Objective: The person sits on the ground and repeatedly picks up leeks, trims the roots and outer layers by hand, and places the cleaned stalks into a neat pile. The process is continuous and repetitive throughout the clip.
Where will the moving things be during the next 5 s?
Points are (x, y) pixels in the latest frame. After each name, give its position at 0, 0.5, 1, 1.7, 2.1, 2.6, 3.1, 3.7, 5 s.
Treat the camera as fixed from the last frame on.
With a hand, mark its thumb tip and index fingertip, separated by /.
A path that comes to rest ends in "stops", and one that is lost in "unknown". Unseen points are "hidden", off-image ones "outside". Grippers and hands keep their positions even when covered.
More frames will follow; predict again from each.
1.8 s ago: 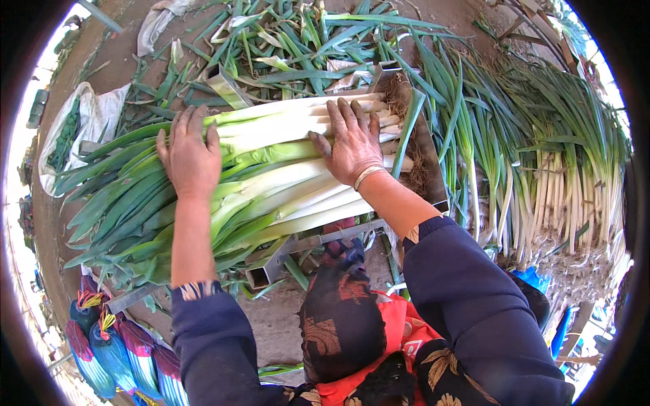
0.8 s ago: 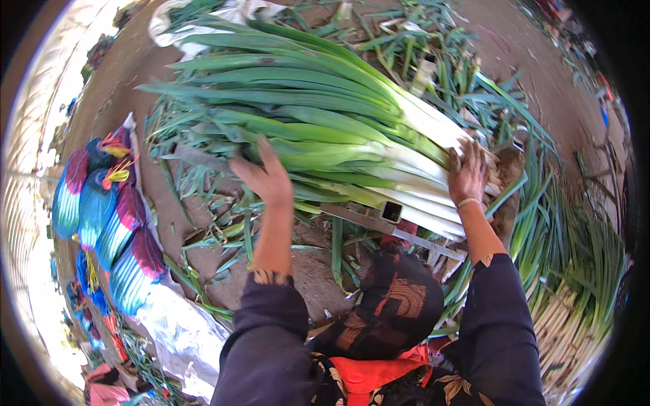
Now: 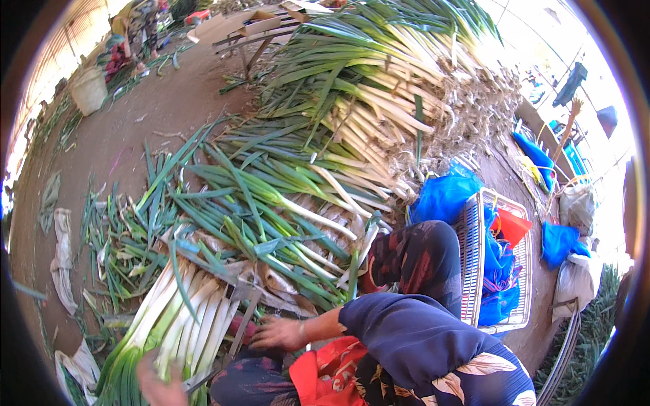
pair of thick leeks: (386, 107) (386, 107) (379, 98) (335, 133) (240, 234) (201, 230) (191, 250) (184, 231) (180, 274)
left hand: (173, 364)/(159, 359) (283, 284)/(275, 272) (269, 298)/(263, 287) (279, 284)/(267, 276) (244, 257)/(253, 264) (221, 248)/(214, 241) (194, 250)/(192, 244) (207, 245)/(186, 246) (171, 292)/(170, 276)
right hand: (273, 348)/(254, 347) (400, 129)/(407, 113) (413, 121)/(419, 105) (348, 182)/(353, 178) (297, 303)/(291, 309) (296, 294)/(290, 291) (326, 329)/(315, 321) (284, 307)/(286, 266) (293, 294)/(286, 281)

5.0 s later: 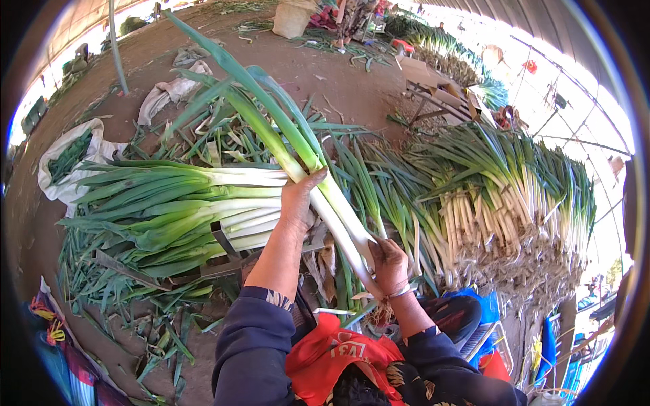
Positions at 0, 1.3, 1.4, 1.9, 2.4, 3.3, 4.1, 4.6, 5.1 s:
pair of thick leeks: (310, 178) (335, 197) (338, 197) (351, 201) (352, 197) (294, 182) (317, 174) (320, 185) (240, 173)
outer leek leaf: hidden (355, 160) (359, 161) (390, 170) (399, 220) (475, 245) (463, 267) stops
left hand: (323, 172)/(320, 168) (344, 199)/(342, 196) (347, 201)/(345, 196) (361, 208)/(358, 208) (365, 201)/(364, 200) (319, 173)/(312, 173) (338, 185)/(337, 187) (340, 191)/(340, 192) (210, 128)/(212, 124)
right hand: (370, 248)/(372, 239) (347, 215)/(348, 204) (347, 217)/(350, 205) (358, 235)/(360, 217) (379, 238)/(380, 226) (411, 247)/(409, 240) (350, 269)/(361, 257) (350, 296)/(367, 274) (345, 266)/(350, 230)

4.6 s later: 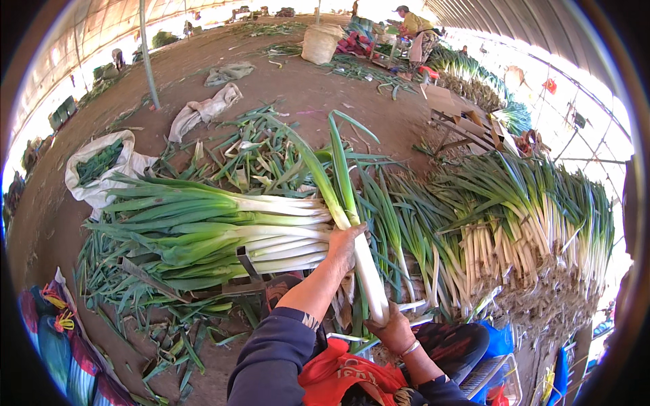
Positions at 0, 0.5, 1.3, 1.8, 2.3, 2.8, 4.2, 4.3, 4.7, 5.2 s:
pair of thick leeks: (345, 218) (270, 205) (227, 268) (228, 272) (235, 270) (236, 269) hidden hidden hidden hidden
left hand: (364, 225)/(363, 225) (243, 162)/(245, 157) (200, 252)/(186, 262) (205, 260)/(191, 267) (189, 277)/(182, 286) (162, 250)/(158, 252) (367, 232)/(360, 230) (369, 225)/(363, 224) (371, 221)/(367, 221) (376, 214)/(372, 216)
right hand: (365, 324)/(384, 305) (363, 296)/(371, 263) (306, 263)/(308, 250) (308, 266)/(310, 253) (309, 265)/(312, 249) (312, 267)/(313, 251) (392, 297)/(392, 299) (397, 298)/(397, 299) (368, 310)/(378, 304) (362, 315)/(370, 317)

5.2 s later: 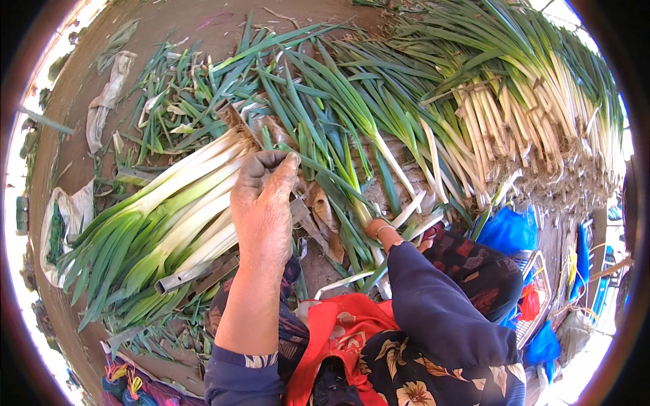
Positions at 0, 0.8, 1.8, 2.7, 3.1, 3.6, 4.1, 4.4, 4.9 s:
single thick leek: (352, 193) (372, 192) (281, 149) (86, 309) (153, 270) (173, 255) (187, 251) (211, 240) (211, 240)
thin leek stalk: hidden (383, 144) (459, 222) hidden hidden hidden (465, 227) stops
left hand: (287, 157)/(286, 158) (368, 166)/(348, 166) (311, 124)/(306, 125) (90, 285)/(95, 266) (149, 265)/(143, 264) (182, 256)/(172, 251) (165, 251)/(157, 242) (176, 203)/(178, 194) (333, 179)/(325, 176)
right hand: (357, 231)/(368, 227) (381, 249)/(381, 223) (595, 220)/(599, 208) (205, 272)/(186, 252) (242, 202)/(233, 194) (236, 213)/(241, 208) (237, 219)/(234, 212) (321, 253)/(320, 248) (407, 175)/(424, 164)

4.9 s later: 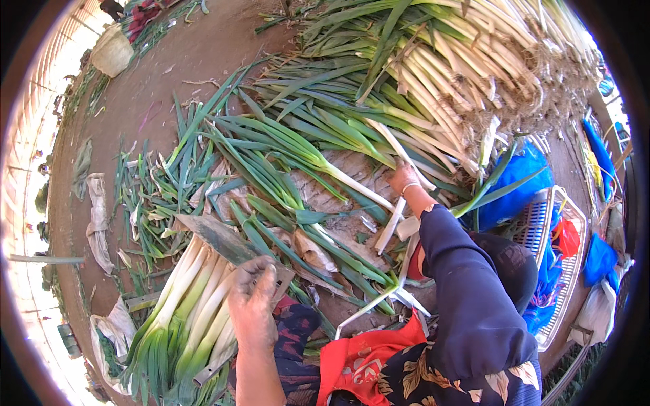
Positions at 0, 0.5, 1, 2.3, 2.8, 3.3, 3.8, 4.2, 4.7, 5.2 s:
pair of long leeks: (328, 167) (340, 172) (273, 181) (172, 259) (178, 250) (203, 249) (221, 281) (219, 334) (210, 405) outside
left hand: (270, 269)/(267, 263) (281, 274)/(278, 266) (266, 246)/(264, 243) (184, 283)/(187, 242) (226, 265)/(231, 247) (252, 254)/(234, 239) (229, 276)/(238, 252) (175, 332)/(183, 302) outside/(152, 396) outside
right hand: (383, 179)/(396, 159) (368, 203)/(376, 190) (304, 214)/(309, 211) (398, 306)/(386, 295) (345, 311)/(350, 291) (334, 327)/(340, 284) (379, 354)/(375, 335) (424, 361)/(426, 341) (410, 399)/(403, 377) (431, 367)/(416, 371)

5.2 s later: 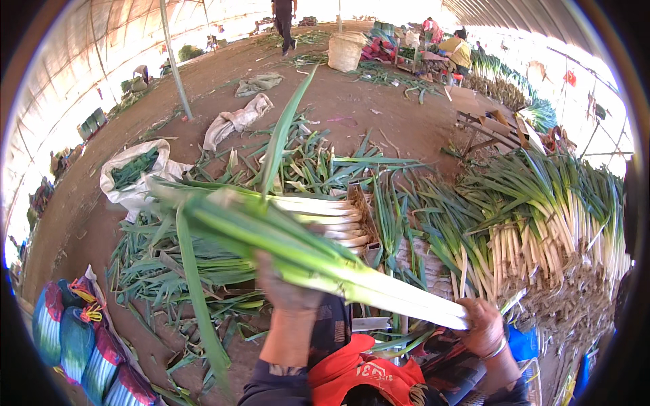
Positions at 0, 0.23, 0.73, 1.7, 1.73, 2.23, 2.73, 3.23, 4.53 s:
pair of long leeks: (330, 274) (327, 308) (349, 318) (356, 324) (356, 324) (350, 326) (317, 318) (236, 216) (267, 221)
left hand: (256, 254)/(284, 217) (182, 267)/(199, 252) (252, 308)/(244, 297) (363, 337)/(362, 306) (363, 338)/(362, 306) (357, 344)/(358, 309) (326, 336)/(319, 305) (239, 233)/(240, 207) (275, 206)/(272, 206)
right hand: (454, 329)/(461, 303) (470, 333)/(466, 306) (483, 314)/(475, 287) (475, 324)/(471, 296) (475, 324)/(471, 296) (473, 328)/(470, 299) (447, 319)/(440, 286) (324, 237)/(325, 216) (329, 222)/(343, 207)

